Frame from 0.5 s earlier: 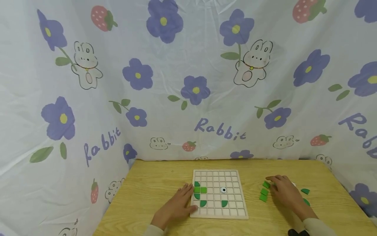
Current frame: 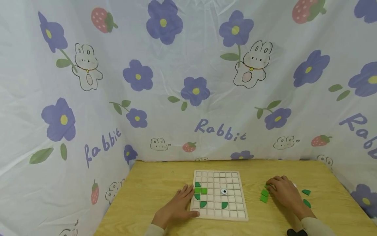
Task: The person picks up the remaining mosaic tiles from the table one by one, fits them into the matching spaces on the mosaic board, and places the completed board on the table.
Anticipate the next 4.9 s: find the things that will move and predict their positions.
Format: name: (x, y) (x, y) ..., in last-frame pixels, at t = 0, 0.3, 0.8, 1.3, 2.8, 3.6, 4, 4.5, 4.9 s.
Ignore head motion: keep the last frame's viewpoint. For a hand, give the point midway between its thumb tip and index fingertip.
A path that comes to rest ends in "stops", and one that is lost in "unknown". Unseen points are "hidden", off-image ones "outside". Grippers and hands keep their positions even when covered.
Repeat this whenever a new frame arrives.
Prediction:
light green square tile: (267, 186) (267, 187) (268, 186) (268, 186) (257, 181) (245, 180) (238, 179) (227, 180) (221, 183)
right hand: (259, 185) (259, 185) (260, 187) (261, 187) (250, 181) (238, 180) (231, 179) (221, 180) (215, 184)

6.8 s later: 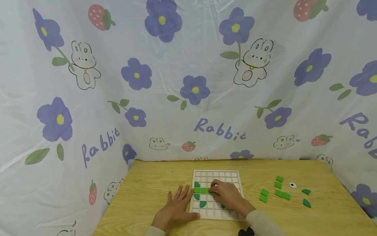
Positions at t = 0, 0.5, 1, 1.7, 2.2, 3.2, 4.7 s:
white eye tile: (293, 185) (293, 185) (293, 185) hidden hidden (292, 185) (279, 182)
right hand: (204, 191) (207, 189) (225, 180) (255, 175) (273, 178) (282, 186) (270, 183)

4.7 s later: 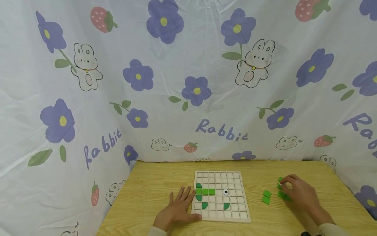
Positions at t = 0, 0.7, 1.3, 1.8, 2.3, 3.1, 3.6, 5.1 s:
white eye tile: (282, 184) (263, 179) (248, 181) (239, 187) (235, 190) (233, 192) stops
right hand: (273, 184) (254, 180) (240, 181) (233, 188) (228, 191) (226, 193) (226, 193) (266, 177)

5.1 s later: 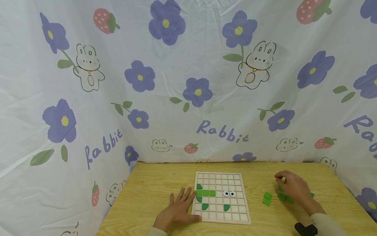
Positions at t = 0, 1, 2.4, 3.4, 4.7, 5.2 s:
light green square tile: (283, 180) (282, 181) (278, 181) (269, 179) (253, 182) (249, 183)
right hand: (267, 178) (274, 183) (270, 181) (261, 179) (246, 182) (243, 183)

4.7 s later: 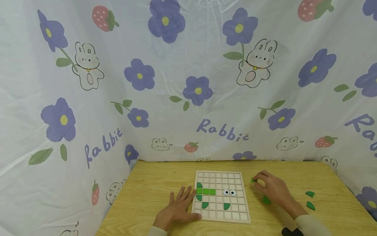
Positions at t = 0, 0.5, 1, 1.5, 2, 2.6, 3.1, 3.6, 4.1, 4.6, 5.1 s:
light green square tile: (253, 181) (249, 182) (246, 182) (242, 187) (240, 190) (234, 196) (233, 199) stops
right hand: (246, 181) (243, 182) (239, 183) (236, 187) (234, 190) (228, 196) (227, 199) (227, 201) (228, 200) (227, 193) (226, 191)

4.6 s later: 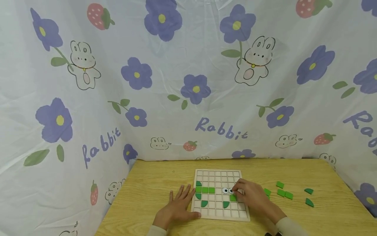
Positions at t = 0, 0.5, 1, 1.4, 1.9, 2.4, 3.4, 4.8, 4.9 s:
white eye tile: (232, 191) (232, 191) (231, 190) (231, 191) (232, 190) (233, 190) (228, 186) (220, 189) (220, 189)
right hand: (227, 191) (225, 189) (224, 189) (225, 190) (224, 190) (225, 189) (218, 187) (211, 191) (211, 190)

